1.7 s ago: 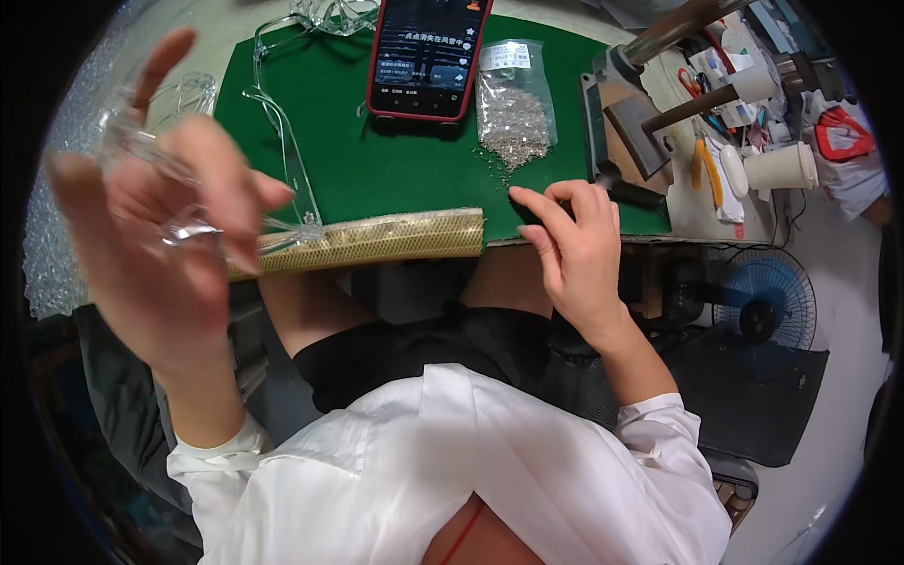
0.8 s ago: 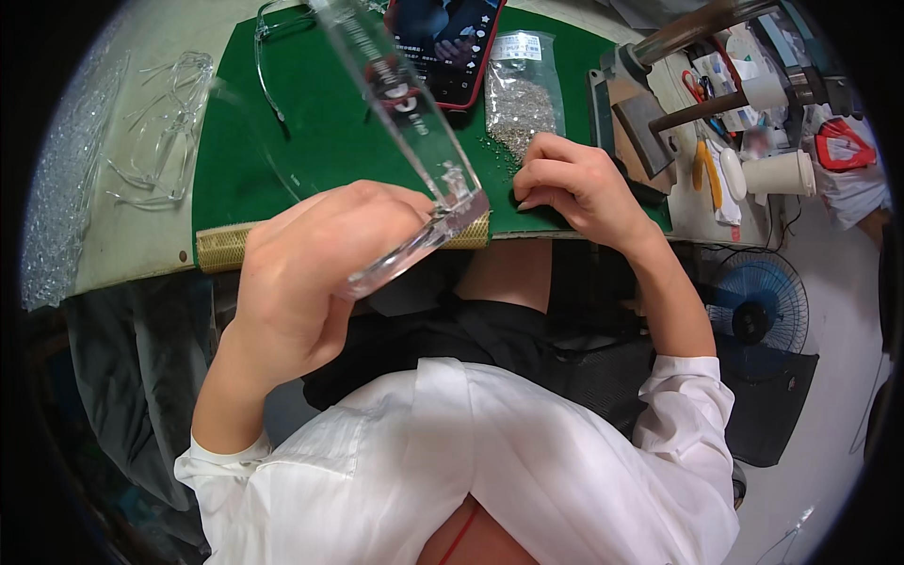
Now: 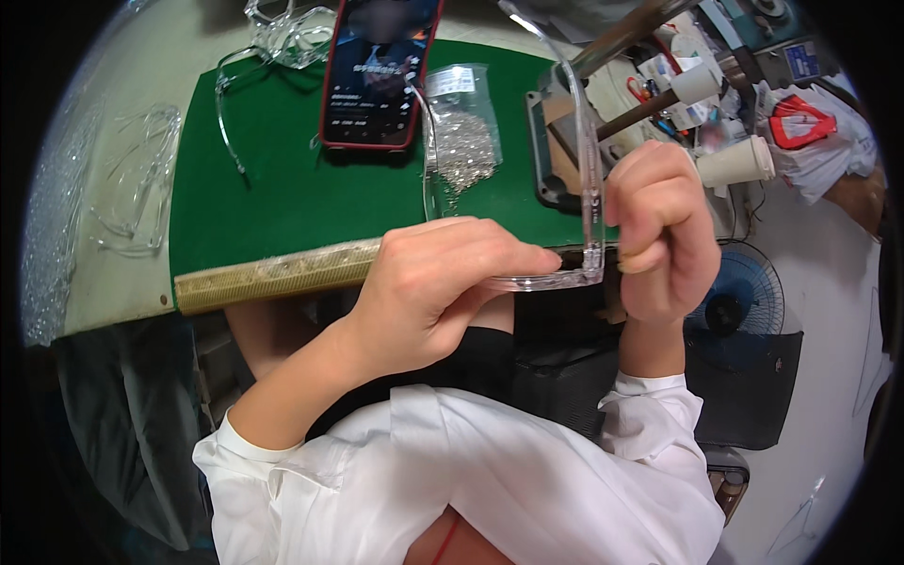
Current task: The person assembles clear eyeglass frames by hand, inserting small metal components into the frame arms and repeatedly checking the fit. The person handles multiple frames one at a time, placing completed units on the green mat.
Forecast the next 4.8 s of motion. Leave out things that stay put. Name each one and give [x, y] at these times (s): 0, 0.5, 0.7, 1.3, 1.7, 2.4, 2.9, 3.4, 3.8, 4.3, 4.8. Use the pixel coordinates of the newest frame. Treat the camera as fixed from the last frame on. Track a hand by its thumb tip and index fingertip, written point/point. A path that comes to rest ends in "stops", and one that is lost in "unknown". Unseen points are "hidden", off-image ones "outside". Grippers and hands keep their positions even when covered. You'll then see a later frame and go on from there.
clear eyeglass frame: [544, 268] [549, 273] [548, 272] [557, 270] [559, 272] [562, 272] [572, 272] [577, 269] [579, 258] [572, 248] [573, 248]
left hand: [485, 286]/[539, 264] [492, 285]/[536, 268] [492, 283]/[534, 265] [483, 279]/[535, 256] [491, 288]/[542, 264] [508, 285]/[546, 267] [520, 289]/[553, 275] [531, 279]/[560, 267] [508, 281]/[578, 251] [516, 272]/[572, 241] [516, 269]/[572, 243]
right hand: [615, 252]/[607, 223] [590, 254]/[602, 226] [589, 252]/[601, 224] [621, 242]/[611, 219] [615, 256]/[615, 226] [619, 248]/[620, 219] [646, 248]/[625, 223] [644, 253]/[639, 217] [593, 298]/[630, 218] [587, 278]/[628, 194] [586, 287]/[634, 184]

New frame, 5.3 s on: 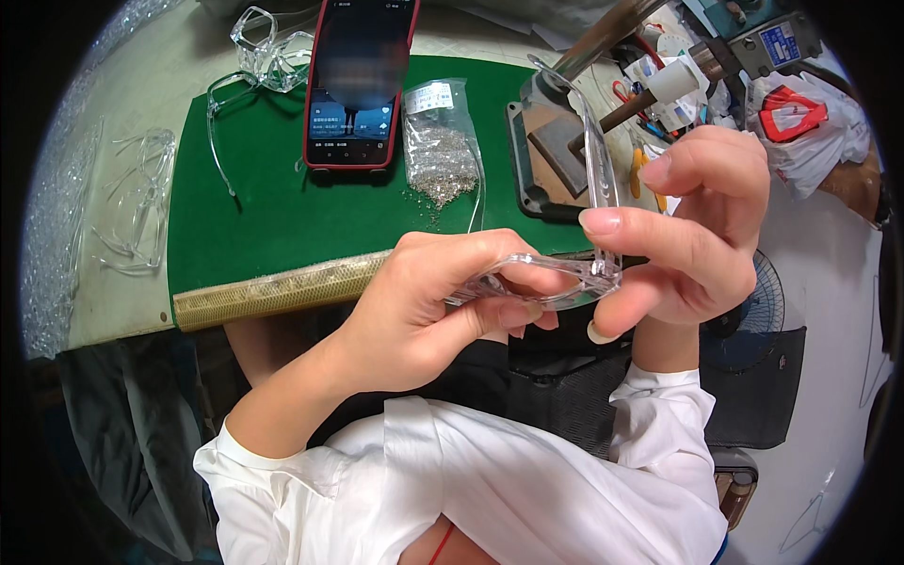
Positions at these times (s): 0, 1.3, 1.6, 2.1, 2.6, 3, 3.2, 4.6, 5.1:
clear eyeglass frame: [551, 271] [559, 273] [555, 268] [569, 243] [613, 167] [523, 159] [496, 149] [537, 278] [585, 191]
left hand: [512, 301]/[556, 286] [532, 327]/[572, 299] [530, 322]/[569, 296] [524, 275]/[573, 253] [582, 216]/[611, 193] [514, 220]/[530, 175] [491, 222]/[503, 164] [488, 301]/[518, 291] [550, 236]/[584, 216]
right hand: [596, 357]/[599, 215] [607, 367]/[612, 204] [606, 362]/[603, 201] [615, 317]/[636, 155] [637, 215]/[654, 117] [523, 205]/[522, 200] [495, 216]/[496, 211] [577, 277]/[594, 224] [665, 162]/[652, 146]

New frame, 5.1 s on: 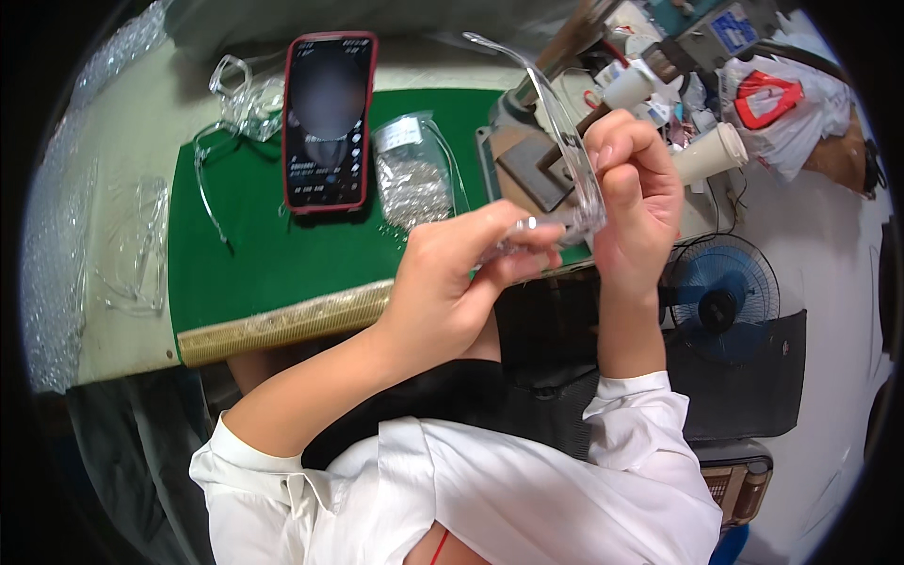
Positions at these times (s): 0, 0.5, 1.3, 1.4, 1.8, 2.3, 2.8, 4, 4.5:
clear eyeglass frame: [544, 212] [604, 92] [586, 86] [580, 104] [261, 373] [196, 360] [242, 359] [488, 315] [485, 314]
left hand: [514, 259]/[544, 237] [595, 143]/[606, 132] [592, 133]/[591, 112] [569, 159]/[570, 102] [171, 290]/[85, 246] [208, 375]/[191, 254] [236, 405]/[197, 236] [523, 358]/[487, 222] [518, 352]/[483, 224]
right hand: [613, 176]/[604, 160] [713, 145]/[701, 143] unknown

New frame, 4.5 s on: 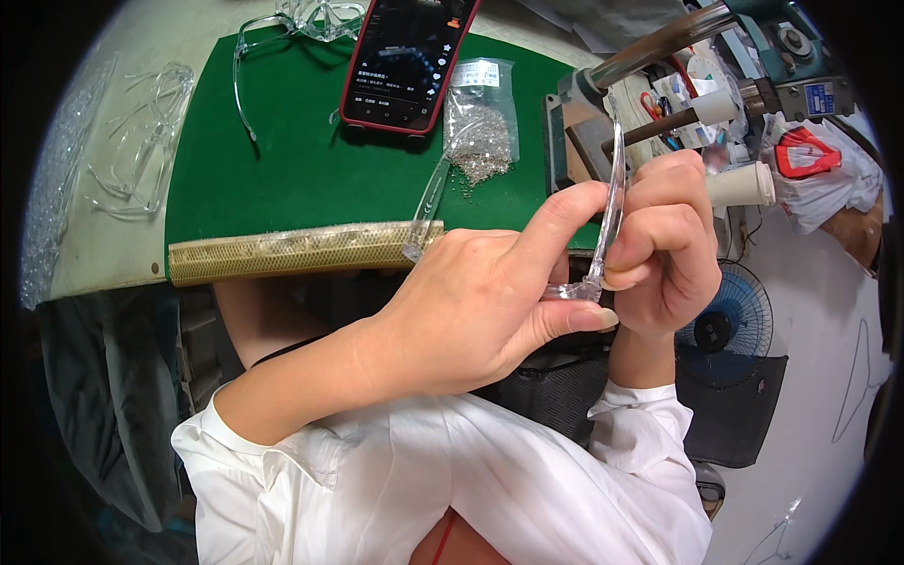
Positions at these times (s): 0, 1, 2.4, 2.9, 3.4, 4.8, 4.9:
clear eyeglass frame: [568, 275] [572, 273] [712, 111] [704, 106] [604, 120] [156, 148] [155, 144]
left hand: [596, 321]/[583, 184] [608, 327]/[582, 188] [676, 153]/[655, 148] [678, 146]/[654, 146] [577, 165]/[585, 141] [157, 168]/[149, 126] [153, 159]/[142, 116]
right hand: [588, 277]/[609, 236] [590, 287]/[609, 238] [716, 122]/[713, 121] unknown

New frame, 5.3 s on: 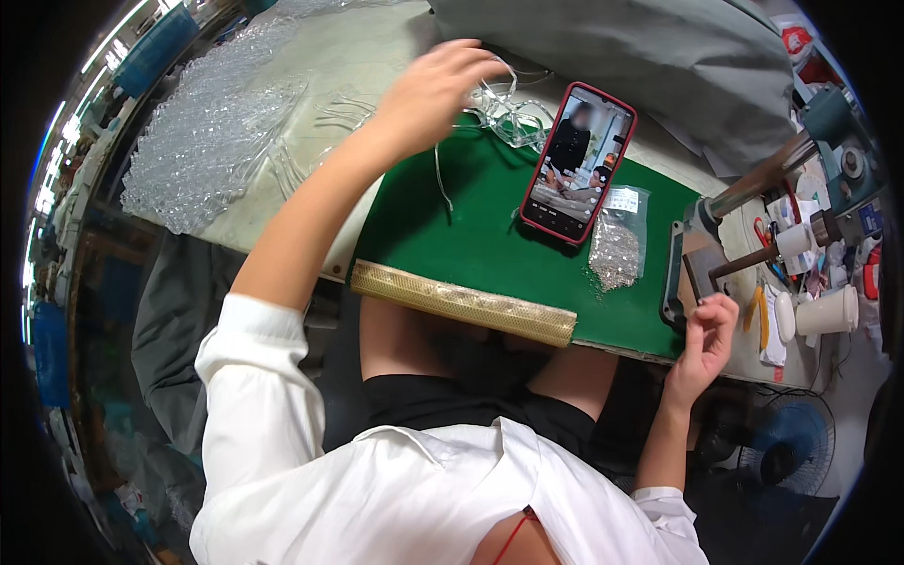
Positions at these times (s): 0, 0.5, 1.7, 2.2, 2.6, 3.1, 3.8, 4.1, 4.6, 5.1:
clear eyeglass frame: [506, 106] [476, 69] [462, 165] [499, 325] [502, 315] [517, 303] [542, 317] [548, 325] [580, 343] [580, 343]
left hand: [464, 101]/[490, 66] [482, 49]/[447, 45] [423, 11]/[470, 44] [514, 399]/[515, 263] [516, 359]/[519, 324] [508, 317]/[532, 284] [519, 322]/[553, 306] [531, 322]/[556, 311] [547, 342]/[588, 324] [549, 349]/[595, 329]
right hand: [693, 318]/[699, 316] [659, 321]/[659, 316] [621, 325]/[618, 306] [634, 315]/[630, 305] [635, 319]/[630, 312] [632, 331]/[629, 317] [613, 317]/[618, 310] [621, 320]/[627, 319] [628, 315]/[638, 317] [620, 316]/[632, 316]

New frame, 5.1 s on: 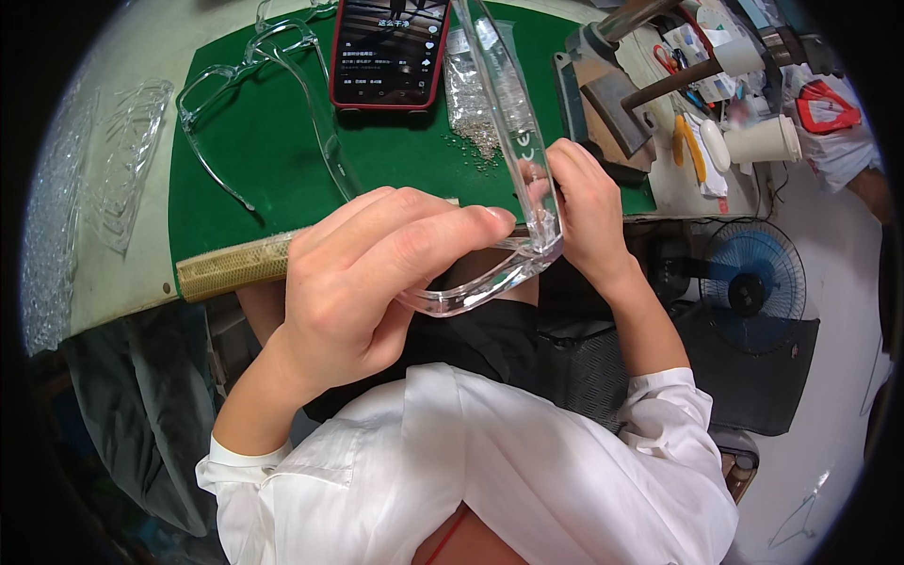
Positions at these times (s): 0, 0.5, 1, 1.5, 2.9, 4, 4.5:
clear eyeglass frame: [477, 247] [530, 244] [587, 254] [583, 250] [597, 246] [703, 60] [715, 62]
left hand: [435, 271]/[492, 220] [472, 262]/[533, 225] [511, 265]/[582, 247] [517, 258]/[572, 241] [549, 260]/[585, 245] [690, 104]/[693, 96] [704, 97]/[703, 92]
right hand: [524, 184]/[540, 179] [557, 173]/[565, 177] [648, 246]/[661, 209] [633, 246]/[654, 203] [659, 248]/[660, 208] [780, 126]/[768, 118] unknown

